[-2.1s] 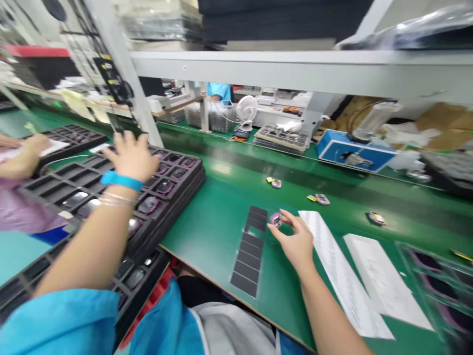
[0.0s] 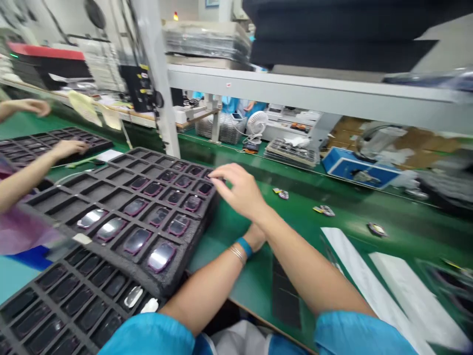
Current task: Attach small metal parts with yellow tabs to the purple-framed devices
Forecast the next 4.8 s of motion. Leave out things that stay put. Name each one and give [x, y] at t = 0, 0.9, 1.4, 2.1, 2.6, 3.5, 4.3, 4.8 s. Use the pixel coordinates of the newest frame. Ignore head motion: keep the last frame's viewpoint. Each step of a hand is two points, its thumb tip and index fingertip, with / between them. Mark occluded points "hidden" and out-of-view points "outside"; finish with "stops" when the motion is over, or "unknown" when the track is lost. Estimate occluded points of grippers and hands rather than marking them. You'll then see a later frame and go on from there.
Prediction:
purple-framed device with yellow tab: hidden [306, 240] [296, 234] [302, 244] [301, 240] [284, 239] [278, 234] [285, 244]
right hand: [213, 181]/[209, 180] [308, 249]/[309, 251] [418, 260]/[409, 263] [312, 247]/[309, 248] [309, 247]/[305, 246] [295, 234]/[291, 226] [281, 243]/[281, 249] [293, 245]/[297, 246]

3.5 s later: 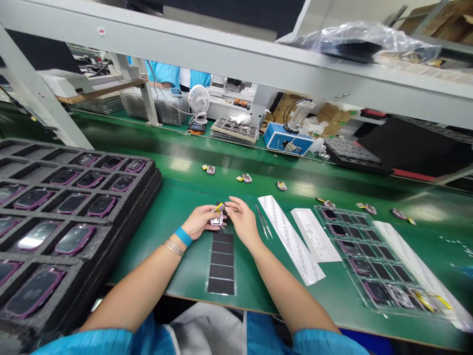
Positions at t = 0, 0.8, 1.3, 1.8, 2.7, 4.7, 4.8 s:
right hand: [227, 212]/[224, 205] [218, 223]/[219, 228] [222, 224]/[228, 223] [220, 224]/[223, 223] [222, 223]/[217, 222] [226, 215]/[222, 216] [227, 214]/[223, 214]

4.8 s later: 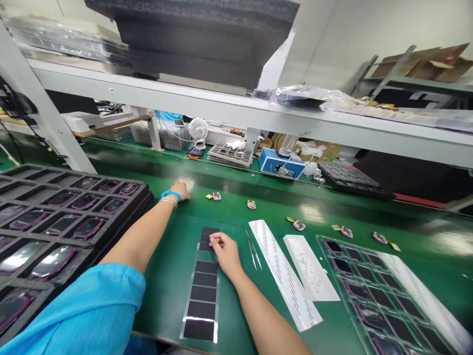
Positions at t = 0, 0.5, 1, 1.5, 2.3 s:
purple-framed device with yellow tab: hidden [213, 235] [202, 236] [196, 221] [196, 218]
purple-framed device with yellow tab: [217, 196] [217, 196] [217, 196] [217, 196] [227, 226]
right hand: [213, 238]/[210, 239] [214, 237]/[214, 230] [210, 242]/[207, 248] [212, 222]/[214, 221] [232, 233]/[231, 227]

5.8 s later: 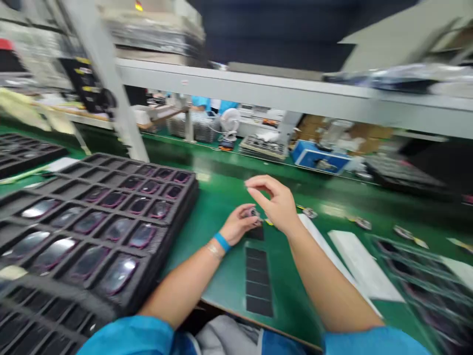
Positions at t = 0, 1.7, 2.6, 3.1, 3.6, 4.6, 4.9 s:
purple-framed device with yellow tab: hidden [290, 240] [286, 239] [279, 233] [286, 233] [279, 231] [284, 239]
long white sticker sheet: [331, 261] [353, 299] outside outside outside stops
right hand: [239, 189]/[233, 189] [351, 292]/[342, 279] unknown

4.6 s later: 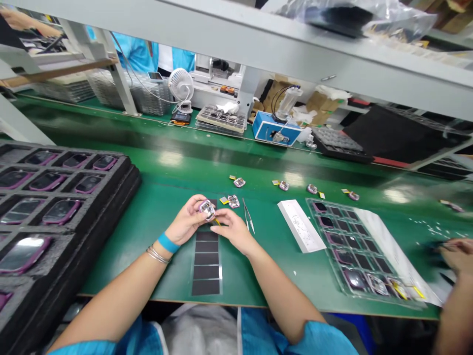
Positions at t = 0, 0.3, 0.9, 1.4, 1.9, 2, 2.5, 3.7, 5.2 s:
purple-framed device with yellow tab: [207, 209] [210, 216] [205, 222] [207, 225] [206, 227] [207, 228] [206, 227] [210, 220] hidden
left hand: [209, 213]/[206, 200] [211, 217]/[213, 206] [212, 217]/[211, 214] [213, 218]/[211, 216] [213, 219]/[211, 216] [214, 219]/[212, 217] [214, 220]/[212, 219] [211, 219]/[216, 213] unknown
right hand: [214, 224]/[216, 213] [225, 223]/[220, 216] [220, 230]/[217, 230] [217, 232]/[216, 234] [214, 224]/[220, 224] [210, 226]/[217, 222] [211, 227]/[215, 225] [213, 225]/[207, 226] [216, 216]/[216, 213]

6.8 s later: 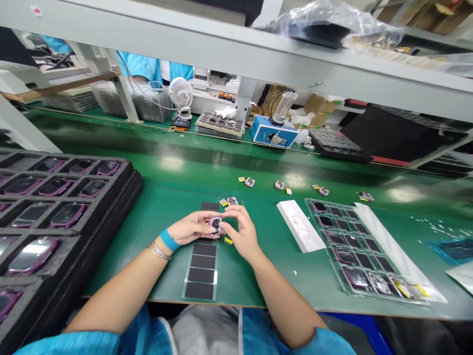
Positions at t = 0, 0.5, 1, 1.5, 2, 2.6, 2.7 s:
purple-framed device with yellow tab: [216, 226] [213, 219] [214, 214] [214, 217] [214, 213] [208, 212] [209, 212]
left hand: [215, 231]/[224, 216] [215, 232]/[219, 211] [215, 220]/[218, 203] [214, 225]/[218, 207] [214, 222]/[216, 205] [208, 217]/[213, 202] [208, 217]/[213, 203]
right hand: [221, 223]/[219, 218] [218, 225]/[218, 225] [291, 205]/[287, 206] [221, 218]/[220, 217] [218, 220]/[217, 215] [221, 235]/[219, 223] [224, 238]/[223, 223]

